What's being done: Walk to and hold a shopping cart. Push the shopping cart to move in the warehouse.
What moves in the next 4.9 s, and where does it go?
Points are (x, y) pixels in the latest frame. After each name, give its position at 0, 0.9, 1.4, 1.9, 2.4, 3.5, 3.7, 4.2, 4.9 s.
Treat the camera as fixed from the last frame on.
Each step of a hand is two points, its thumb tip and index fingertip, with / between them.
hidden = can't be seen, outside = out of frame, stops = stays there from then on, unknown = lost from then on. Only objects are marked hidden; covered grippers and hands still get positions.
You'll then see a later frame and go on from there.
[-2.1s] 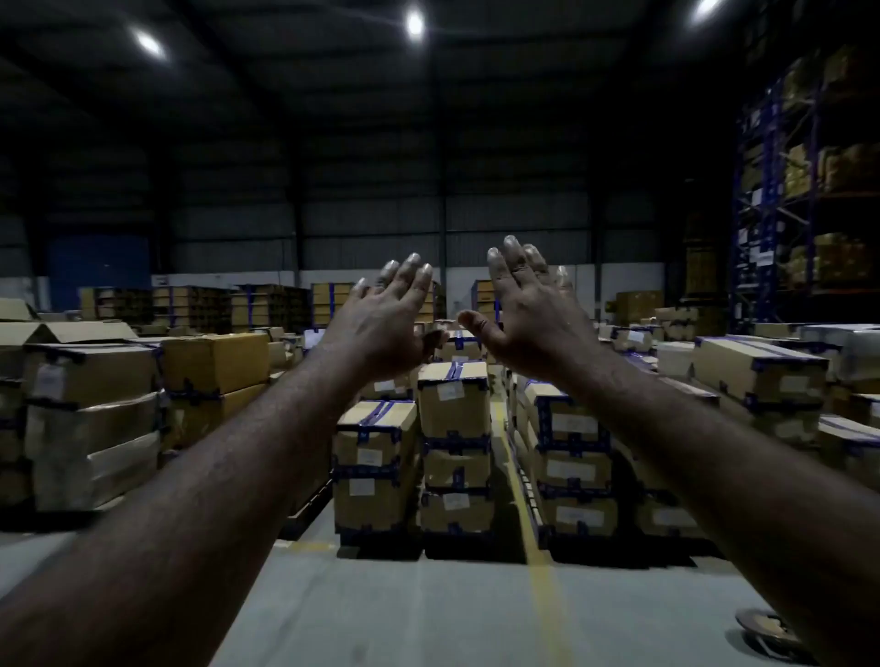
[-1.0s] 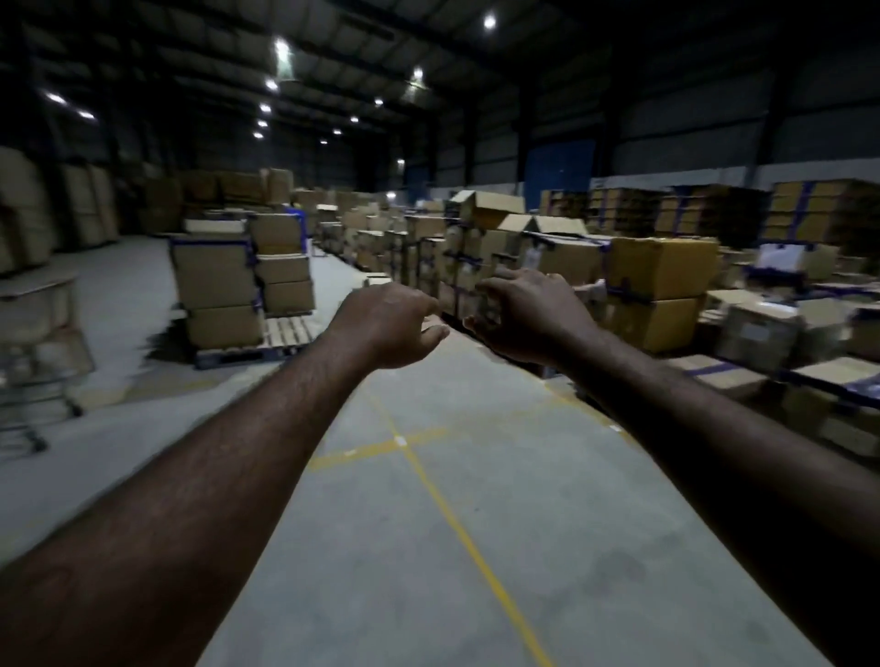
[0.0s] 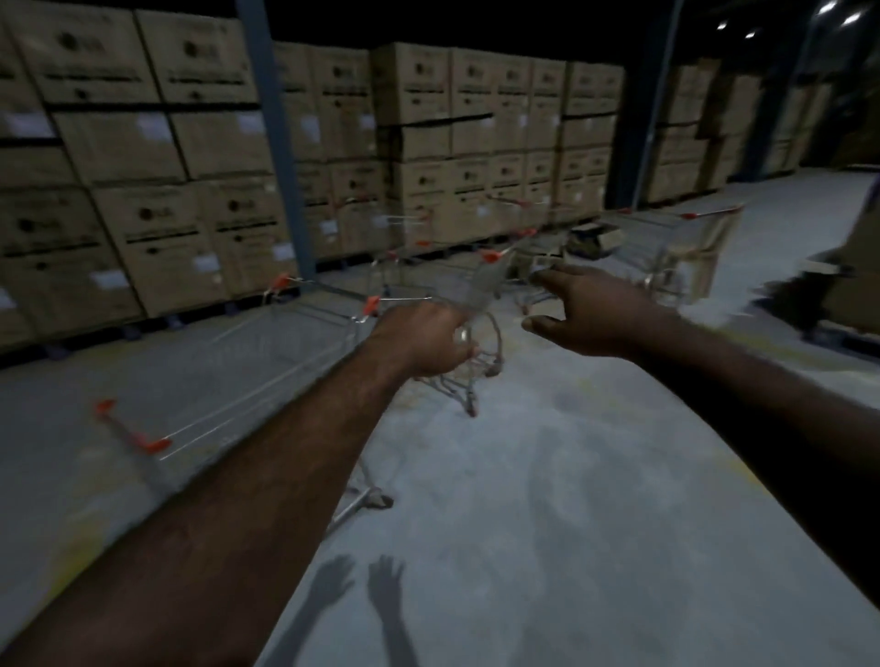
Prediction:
wire shopping cart with two orange front corner caps: (254, 406) (254, 406) (255, 392) (252, 404) (259, 414) (233, 421) (226, 415) (251, 405) (318, 398)
left hand: (480, 347)/(467, 318) (337, 298)/(326, 287) (362, 274)/(356, 273) (366, 289)/(354, 290) (385, 318)/(357, 307) (255, 411)/(251, 403) (224, 419)/(205, 411) (190, 422)/(175, 419) (233, 395)/(230, 397)
right hand: (518, 320)/(530, 269) (348, 281)/(349, 260) (369, 287)/(370, 284) (382, 312)/(370, 306) (389, 321)/(388, 325) (268, 378)/(285, 378) (240, 390)/(273, 390) (229, 396)/(272, 401) (268, 401)/(301, 391)

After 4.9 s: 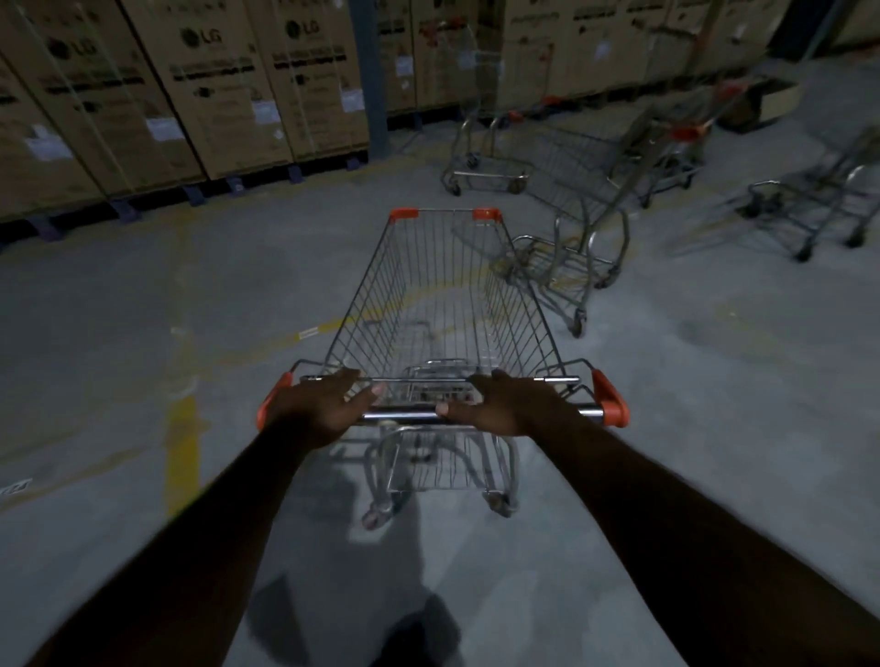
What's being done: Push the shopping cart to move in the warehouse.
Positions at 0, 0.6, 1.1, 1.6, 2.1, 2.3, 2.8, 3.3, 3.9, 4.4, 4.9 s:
wire shopping cart with two orange front corner caps: (440, 337) (492, 343) (568, 394) (708, 470) outside outside outside outside outside outside outside
left hand: (377, 383)/(357, 363) (416, 362)/(412, 341) (480, 397)/(483, 372) (599, 449)/(596, 417) (804, 502)/(782, 460) (878, 517)/(855, 477) outside outside outside outside outside
right hand: (438, 406)/(466, 371) (453, 403)/(510, 390) (520, 468)/(585, 456) (644, 554)/(717, 555) outside outside outside outside outside outside outside

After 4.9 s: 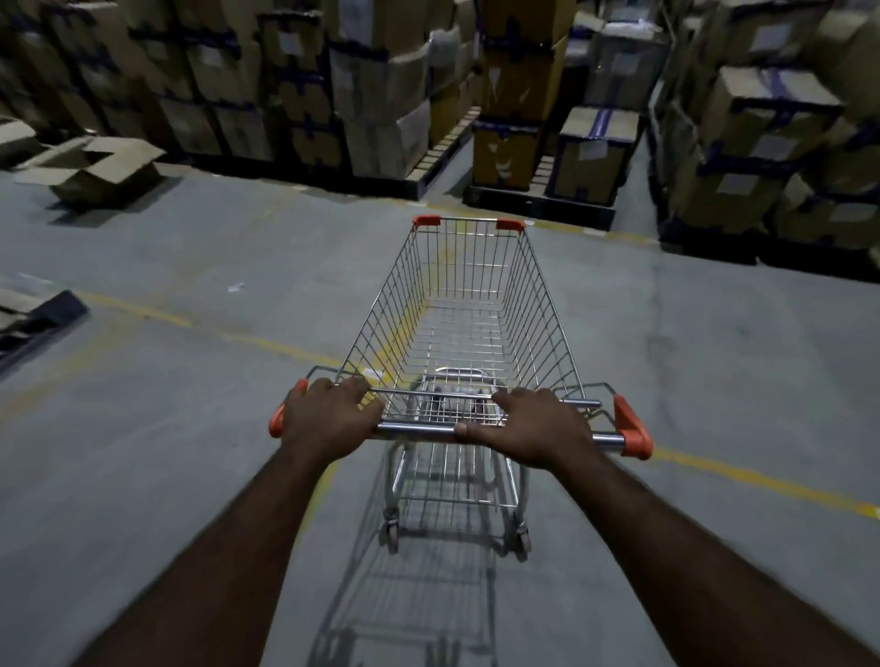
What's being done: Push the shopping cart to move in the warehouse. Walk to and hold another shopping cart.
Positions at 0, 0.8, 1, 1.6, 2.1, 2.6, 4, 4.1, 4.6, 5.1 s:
wire shopping cart with two orange front corner caps: (461, 344) (462, 196) (461, 177) (462, 132) (477, 111) (483, 111) hidden hidden hidden hidden
left hand: (381, 398)/(369, 386) (416, 220)/(406, 225) (422, 198)/(412, 206) (456, 146)/(442, 161) (483, 125)/(466, 139) (489, 135)/(480, 137) (229, 182)/(197, 172) (194, 200)/(155, 193) (11, 291)/outside outside
right hand: (455, 428)/(496, 401) (460, 223)/(486, 232) (464, 195)/(486, 209) (487, 144)/(505, 159) (508, 120)/(518, 133) (528, 116)/(532, 129) (233, 159)/(213, 151) (200, 173)/(172, 165) (10, 235)/outside outside

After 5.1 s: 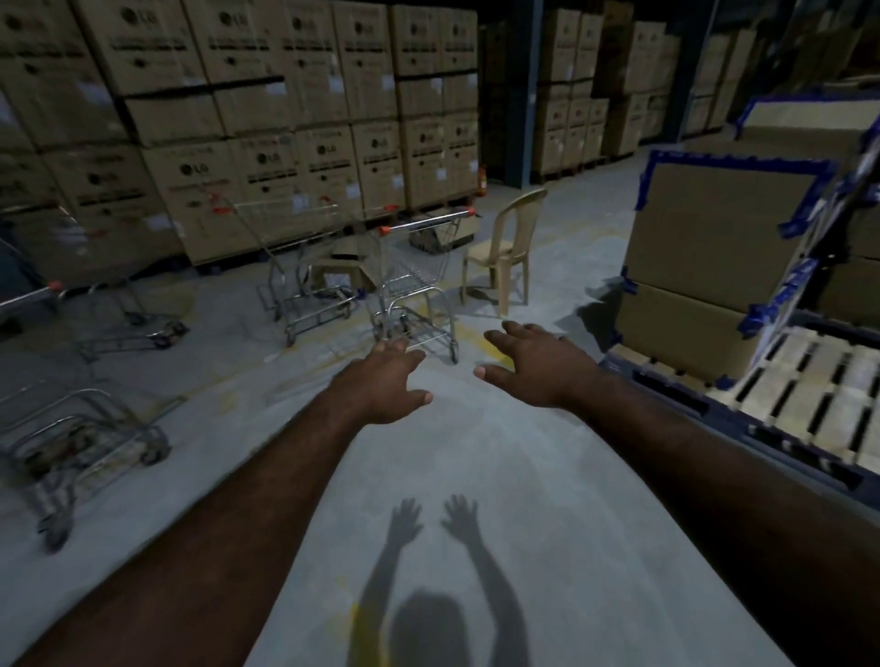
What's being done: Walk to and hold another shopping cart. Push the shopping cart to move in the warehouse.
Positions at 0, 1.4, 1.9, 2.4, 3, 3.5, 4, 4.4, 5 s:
wire shopping cart with one orange front corner cap: (411, 279) (411, 279) (407, 206) (403, 210) (401, 210) (405, 213) (429, 232) (454, 250) (481, 272)
left hand: (429, 392)/(421, 346) (411, 223)/(404, 211) (415, 223)/(409, 215) (409, 234)/(401, 224) (401, 230)/(398, 223) (381, 236)/(393, 225) (387, 245)/(409, 238) (408, 261)/(440, 259) (452, 265)/(480, 269)
right hand: (475, 367)/(487, 325) (426, 207)/(432, 196) (423, 213)/(425, 203) (426, 228)/(422, 219) (417, 229)/(422, 219) (405, 237)/(421, 228) (409, 261)/(434, 257) (424, 279)/(457, 279) (444, 289)/(469, 299)

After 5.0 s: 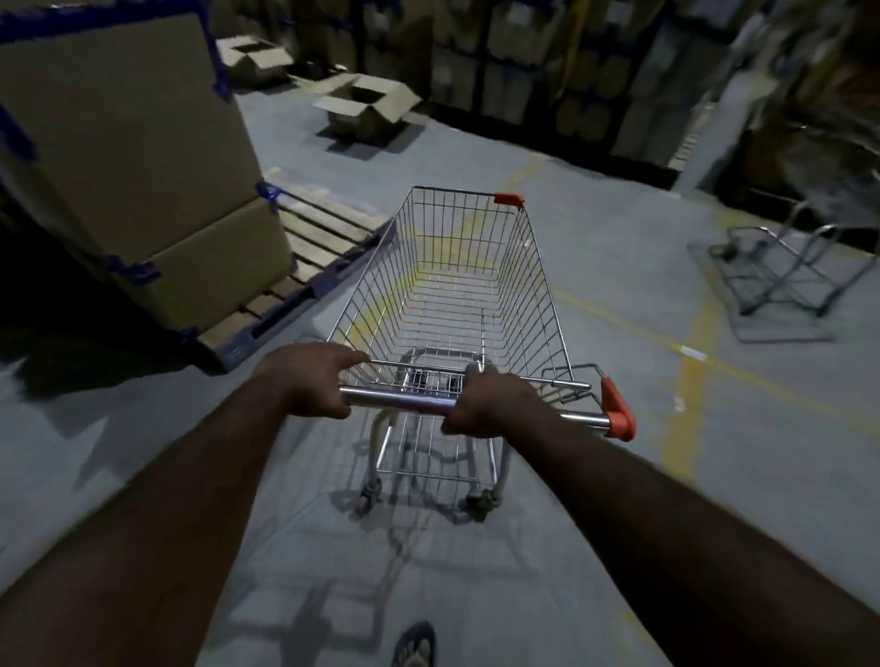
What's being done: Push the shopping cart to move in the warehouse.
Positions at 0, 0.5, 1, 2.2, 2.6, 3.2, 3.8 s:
wire shopping cart with one orange front corner cap: (451, 323) (567, 321) (721, 348) outside outside outside outside
left hand: (353, 416)/(371, 355) (465, 374)/(495, 331) (594, 378)/(631, 345) outside outside outside outside
right hand: (444, 425)/(473, 370) (539, 420)/(586, 380) (658, 443)/(721, 419) outside outside outside outside

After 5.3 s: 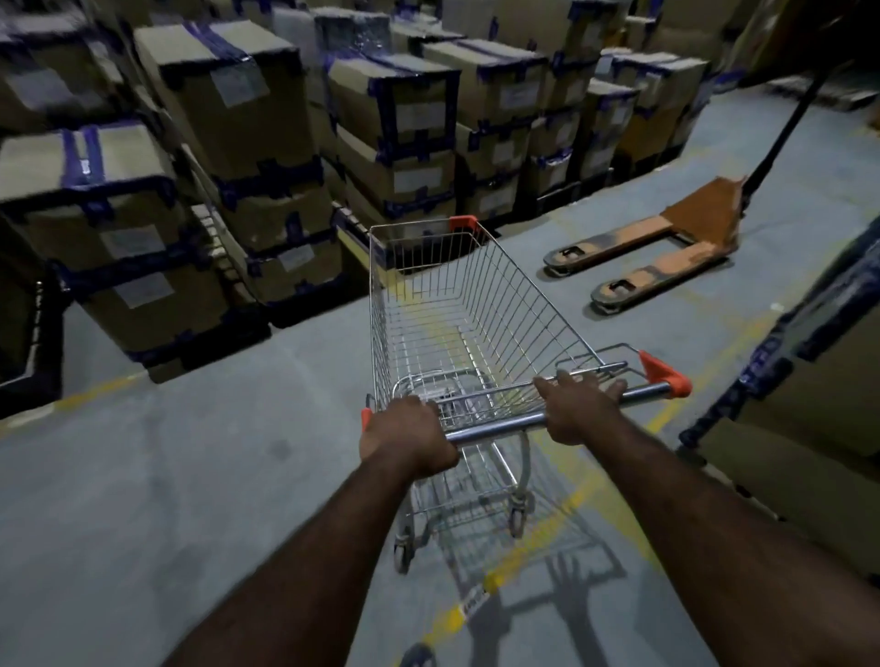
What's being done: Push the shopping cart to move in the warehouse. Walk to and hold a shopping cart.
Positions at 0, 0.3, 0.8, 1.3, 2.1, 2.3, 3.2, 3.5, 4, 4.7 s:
wire shopping cart with one orange front corner cap: (447, 347) (448, 274) (455, 211) (457, 201) (454, 237) hidden hidden hidden hidden hidden
left hand: (450, 449)/(432, 415) (457, 355)/(438, 340) (472, 281)/(444, 281) (477, 266)/(450, 257) (207, 476)/(116, 456) outside unknown
right hand: (545, 414)/(536, 376) (528, 338)/(522, 308) (512, 265)/(500, 243) (512, 258)/(497, 240) (243, 440)/(188, 403) outside unknown

